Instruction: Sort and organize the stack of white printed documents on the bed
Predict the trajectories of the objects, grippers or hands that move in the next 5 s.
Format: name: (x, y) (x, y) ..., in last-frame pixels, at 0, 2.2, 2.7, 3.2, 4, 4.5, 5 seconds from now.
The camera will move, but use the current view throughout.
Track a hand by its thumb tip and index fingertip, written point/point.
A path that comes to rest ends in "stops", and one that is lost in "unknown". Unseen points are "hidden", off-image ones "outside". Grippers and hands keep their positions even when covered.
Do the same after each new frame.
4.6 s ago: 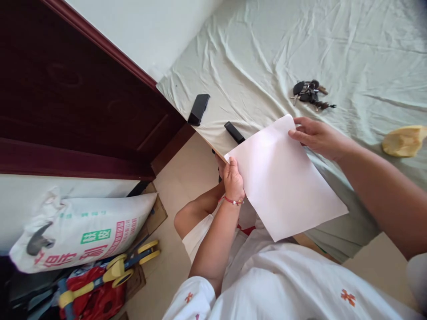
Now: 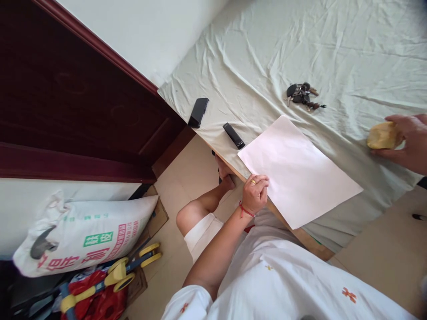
stack of white printed papers: (298, 172) (294, 177) hidden hidden (314, 164) (312, 165) (311, 166)
partly eaten yellow apple: (384, 136) hidden hidden (263, 242) (275, 248) (270, 250) (275, 241)
right hand: (365, 143)/(384, 118) (296, 145)/(304, 147) unknown

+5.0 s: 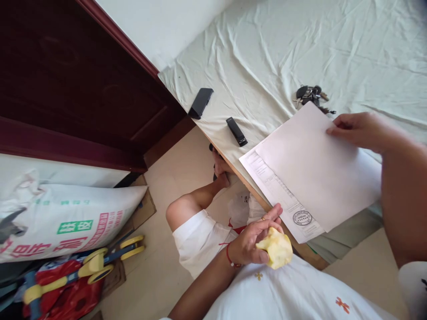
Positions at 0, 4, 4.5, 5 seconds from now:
stack of white printed papers: (314, 172) (301, 179) (298, 181) hidden
partly eaten yellow apple: (276, 248) hidden (212, 266) (200, 269)
right hand: (327, 133)/(332, 134) (306, 141)/(321, 142) (304, 142)/(317, 144) unknown

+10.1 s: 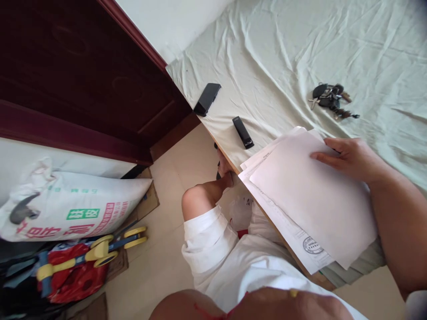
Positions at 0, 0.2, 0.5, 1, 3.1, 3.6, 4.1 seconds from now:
stack of white printed papers: (310, 196) (309, 195) (308, 196) (320, 195) (320, 195) (320, 195) (306, 194)
partly eaten yellow apple: hidden hidden (243, 242) (266, 242) hidden outside outside
right hand: (313, 155)/(337, 157) (313, 155)/(336, 157) (314, 154)/(335, 158) (319, 239)/(298, 186) unknown

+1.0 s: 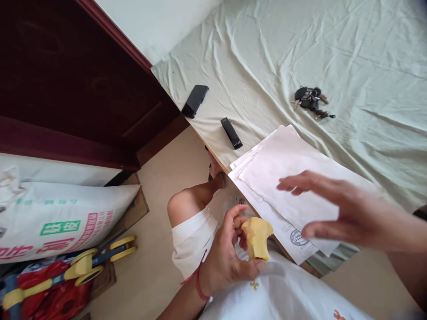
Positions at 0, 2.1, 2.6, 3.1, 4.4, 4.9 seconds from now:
stack of white printed papers: (297, 185) (297, 185) (297, 185) (293, 190) (278, 190) (237, 78)
partly eaten yellow apple: (257, 237) hidden (418, 184) stops
left hand: (265, 263)/(245, 208) (241, 228)/(230, 208) (234, 209)/(229, 228) (257, 210)/(253, 216) (250, 200)/(248, 208) (225, 168)/(226, 151)

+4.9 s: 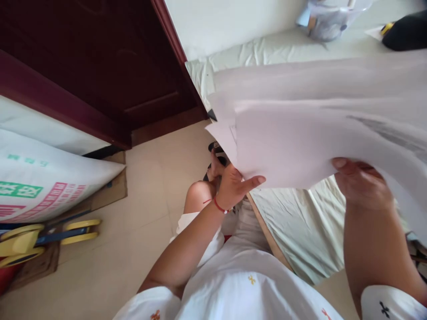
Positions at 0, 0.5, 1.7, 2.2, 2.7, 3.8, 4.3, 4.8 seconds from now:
stack of white printed papers: (314, 129) (302, 169) (268, 208) (259, 212) (249, 206) (278, 195) (283, 193) (280, 188)

